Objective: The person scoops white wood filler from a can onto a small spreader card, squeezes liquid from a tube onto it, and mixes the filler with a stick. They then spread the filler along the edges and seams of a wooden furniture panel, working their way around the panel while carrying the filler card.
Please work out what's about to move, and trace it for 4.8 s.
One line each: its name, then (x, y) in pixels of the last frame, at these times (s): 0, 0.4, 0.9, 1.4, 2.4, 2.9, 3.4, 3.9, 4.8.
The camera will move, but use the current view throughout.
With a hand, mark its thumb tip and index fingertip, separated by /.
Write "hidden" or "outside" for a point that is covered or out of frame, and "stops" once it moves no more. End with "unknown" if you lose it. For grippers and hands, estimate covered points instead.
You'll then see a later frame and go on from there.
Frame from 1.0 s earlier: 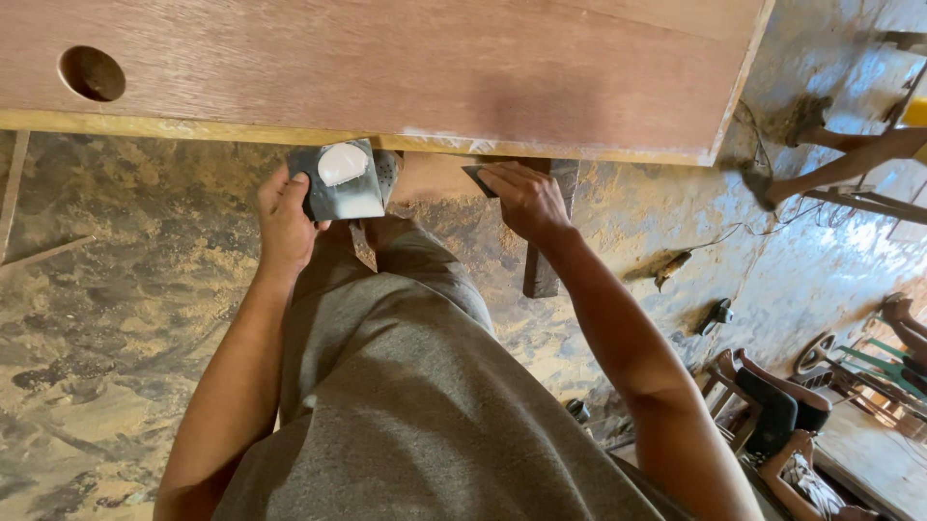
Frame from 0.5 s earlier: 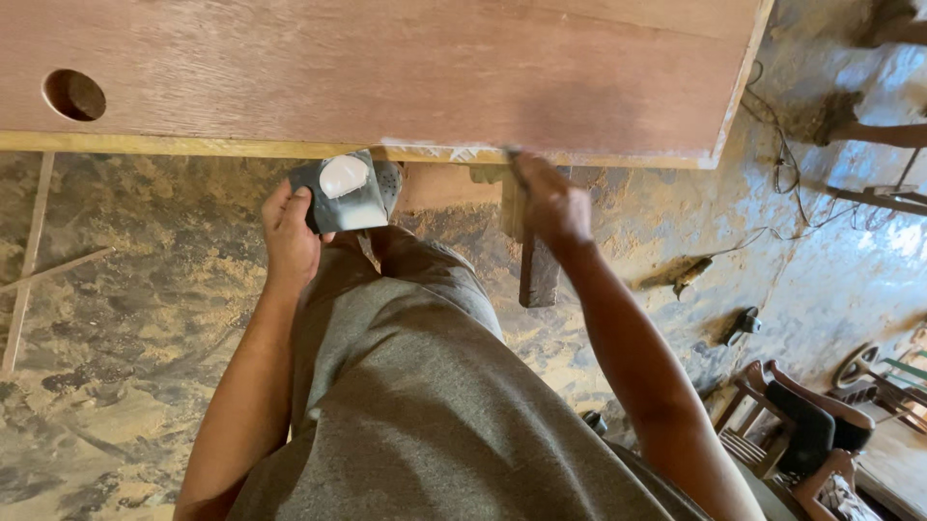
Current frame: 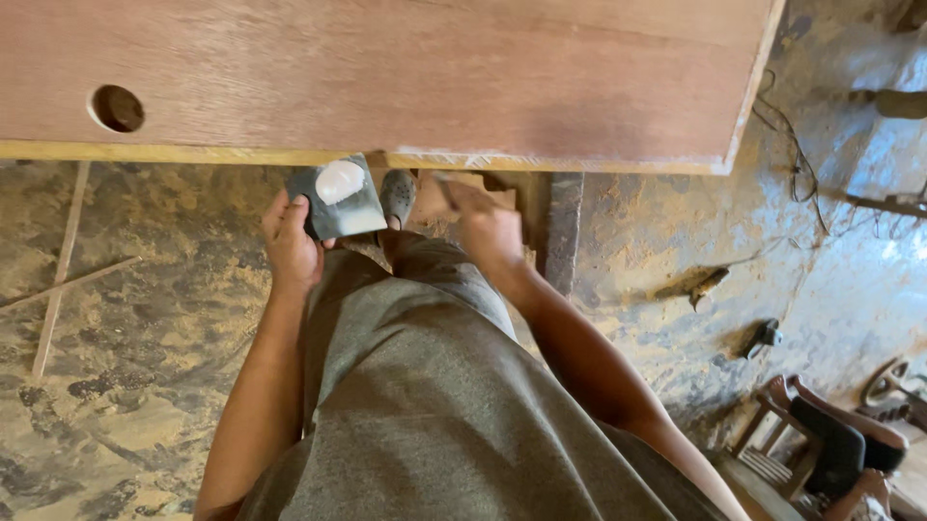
metal card with a blob of white filler: (338, 198) (294, 189) (269, 182) (266, 171) (205, 136) (217, 203) (201, 203) (169, 206) (178, 191)
small dark spreader blade: (450, 194) (398, 193) (389, 159) (376, 190) (373, 156) (375, 163) (323, 163) (261, 160) (344, 172)
left hand: (298, 177)/(315, 168) (254, 164)/(276, 157) (232, 156)/(255, 149) (232, 141)/(260, 131) (149, 99)/(188, 89) (177, 171)/(208, 162) (158, 174)/(184, 167) (122, 182)/(151, 170) (134, 159)/(162, 149)
right hand: (478, 197)/(454, 169) (439, 181)/(416, 158) (407, 167)/(377, 155) (404, 190)/(375, 177) (385, 154)/(370, 148) (390, 166)/(365, 164) (343, 169)/(315, 161) (279, 183)/(261, 159) (359, 165)/(338, 159)

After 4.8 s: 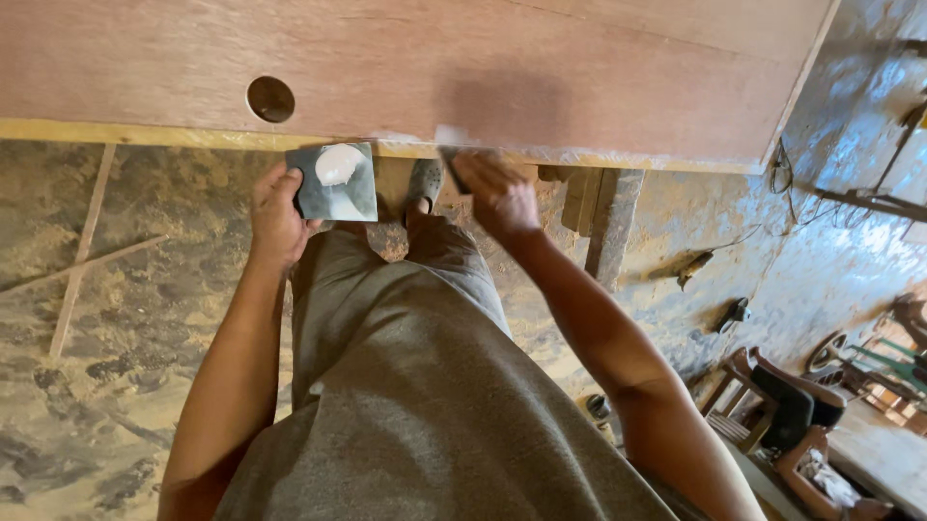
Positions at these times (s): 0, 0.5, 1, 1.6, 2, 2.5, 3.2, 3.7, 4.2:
metal card with a blob of white filler: (332, 182) (379, 178) (435, 179) (485, 148) (485, 148) (370, 136) (293, 177) (232, 173) (303, 169)
small dark spreader blade: (462, 166) (519, 175) (569, 173) (546, 161) (529, 179) (445, 129) (381, 128) (332, 190) (553, 177)
left hand: (298, 152)/(319, 143) (351, 144)/(375, 136) (414, 149)/(434, 137) (462, 140)/(475, 119) (461, 133)/(476, 115) (337, 138)/(343, 101) (255, 182)/(259, 149) (188, 168)/(199, 137) (274, 151)/(293, 134)
right hand: (476, 160)/(458, 154) (529, 171)/(511, 161) (576, 175)/(564, 163) (553, 177)/(564, 145) (533, 178)/(535, 142) (463, 147)/(447, 108) (397, 162)/(371, 126) (371, 184)/(330, 159) (560, 177)/(545, 171)

